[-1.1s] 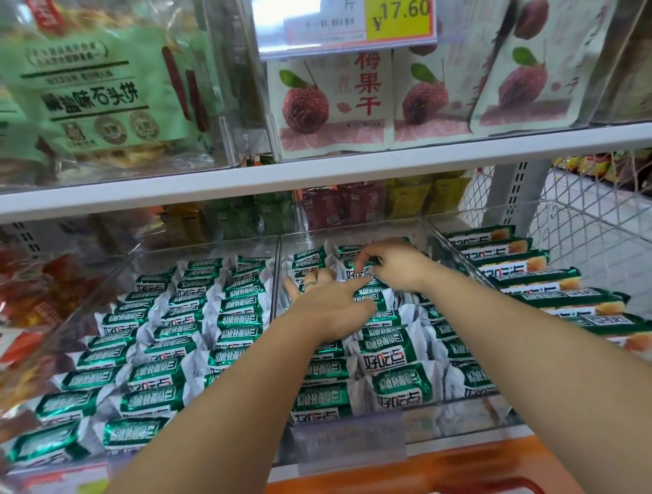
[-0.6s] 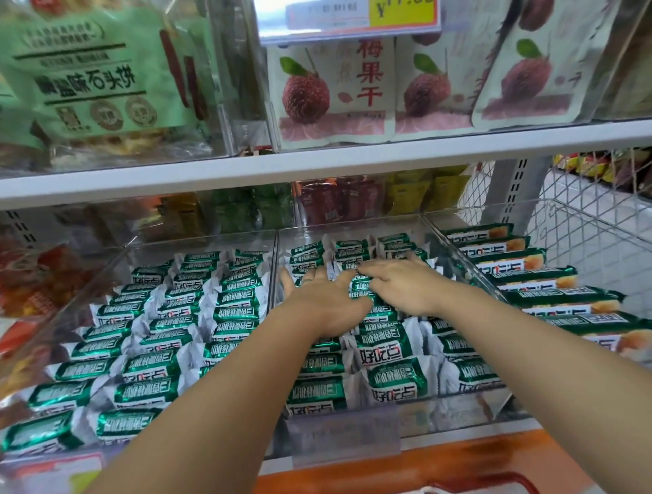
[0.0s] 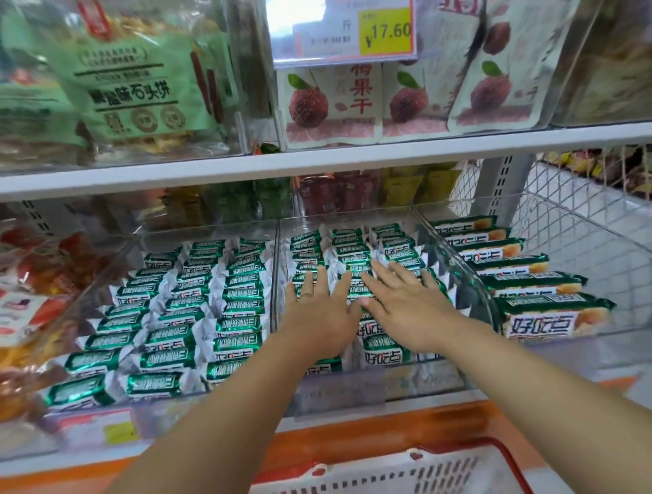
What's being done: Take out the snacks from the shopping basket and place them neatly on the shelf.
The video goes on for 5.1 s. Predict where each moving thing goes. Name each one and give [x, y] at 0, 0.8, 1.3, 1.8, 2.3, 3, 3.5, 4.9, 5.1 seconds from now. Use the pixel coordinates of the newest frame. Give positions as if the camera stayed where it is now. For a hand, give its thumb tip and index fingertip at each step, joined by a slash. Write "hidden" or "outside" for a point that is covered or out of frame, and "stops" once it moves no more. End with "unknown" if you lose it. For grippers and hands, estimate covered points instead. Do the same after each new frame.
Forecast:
left hand: [359, 296]/[346, 267] [363, 362]/[351, 306] [145, 407]/[173, 331] [156, 347]/[163, 299] [187, 311]/[190, 280] [251, 276]/[245, 253] [261, 260]/[256, 239] [216, 269]/[211, 250] [217, 268]/[211, 255]
right hand: [361, 295]/[360, 267] [367, 349]/[357, 305] [164, 410]/[190, 334] [178, 336]/[199, 282] [210, 301]/[218, 263] [259, 296]/[264, 255] stops

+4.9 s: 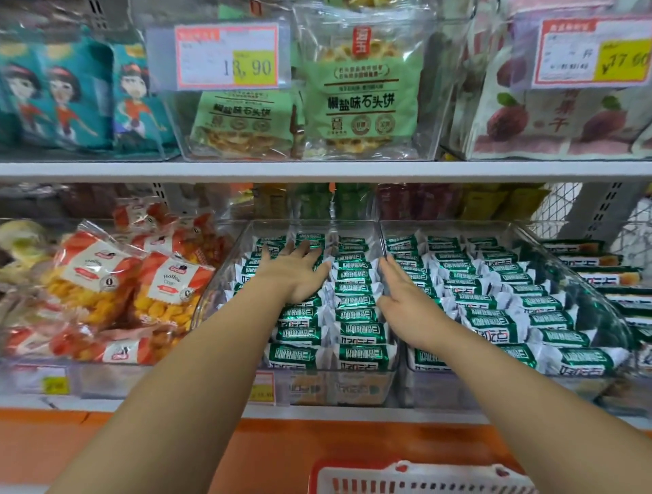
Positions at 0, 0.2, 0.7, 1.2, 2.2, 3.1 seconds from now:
left hand: [331, 260]/[319, 243] [330, 260]/[316, 248] [284, 256]/[272, 241] [281, 269]/[272, 249] [474, 382]/[456, 311] [534, 365]/[489, 280]
right hand: [377, 291]/[375, 250] [378, 293]/[377, 254] [301, 311]/[306, 281] [303, 312]/[301, 279] [485, 361]/[491, 306] [513, 327]/[517, 299]

